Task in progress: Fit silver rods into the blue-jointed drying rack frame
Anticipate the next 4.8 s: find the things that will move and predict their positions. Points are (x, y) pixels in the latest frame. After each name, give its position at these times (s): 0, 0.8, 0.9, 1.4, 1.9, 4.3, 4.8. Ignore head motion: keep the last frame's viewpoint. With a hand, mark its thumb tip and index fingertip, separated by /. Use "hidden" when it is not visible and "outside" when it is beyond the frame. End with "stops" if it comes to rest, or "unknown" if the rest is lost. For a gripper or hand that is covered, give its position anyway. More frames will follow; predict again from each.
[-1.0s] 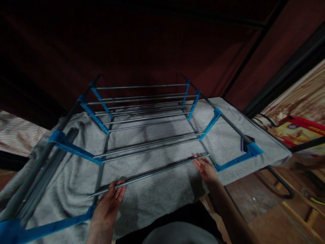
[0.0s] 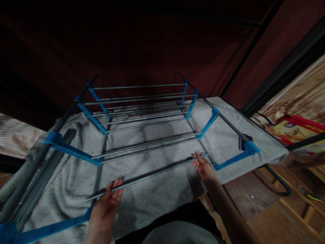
silver metal rod: (156, 172) (157, 172) (158, 173) (157, 173) (161, 172) (164, 171) (164, 171)
left hand: (113, 188)/(112, 184) (114, 188)/(112, 184) (115, 188)/(113, 184) (114, 188)/(113, 186) (116, 188)/(113, 186) (111, 187)/(106, 190) (131, 183)/(126, 186)

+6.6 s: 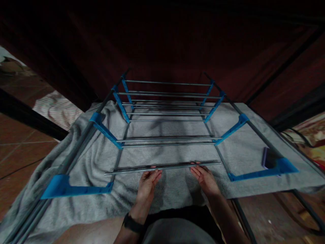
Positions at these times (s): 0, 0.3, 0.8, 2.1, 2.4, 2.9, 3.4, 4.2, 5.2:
silver metal rod: (166, 167) (165, 167) (166, 167) (173, 167) (179, 166) (185, 165) (184, 165) (174, 161) (193, 153)
left hand: (158, 171)/(154, 171) (156, 171)/(153, 169) (147, 171)/(146, 170) (150, 168)/(147, 172) (145, 169)/(142, 173) (140, 169)/(137, 174) (145, 167)/(140, 175) (165, 161)/(164, 161) (183, 159)/(189, 152)
right hand: (197, 165)/(198, 164) (196, 165)/(197, 165) (201, 164)/(201, 165) (206, 164)/(206, 163) (209, 166)/(210, 165) (210, 164)/(210, 164) (207, 164)/(209, 165) (203, 163)/(204, 162) (201, 163)/(201, 161)

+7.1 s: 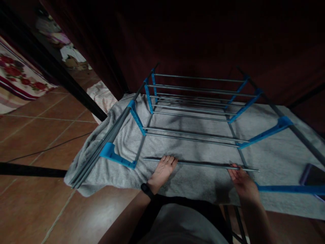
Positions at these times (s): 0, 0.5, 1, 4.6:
silver metal rod: (200, 164) (202, 164) (199, 163) (193, 166)
left hand: (169, 166)/(178, 160) (155, 163)/(162, 157) (149, 160)/(152, 157) (152, 164)/(155, 169)

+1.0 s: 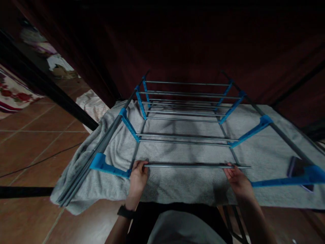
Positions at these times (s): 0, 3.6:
silver metal rod: (195, 165) (189, 170)
left hand: (144, 168)/(147, 164) (148, 171)/(151, 176)

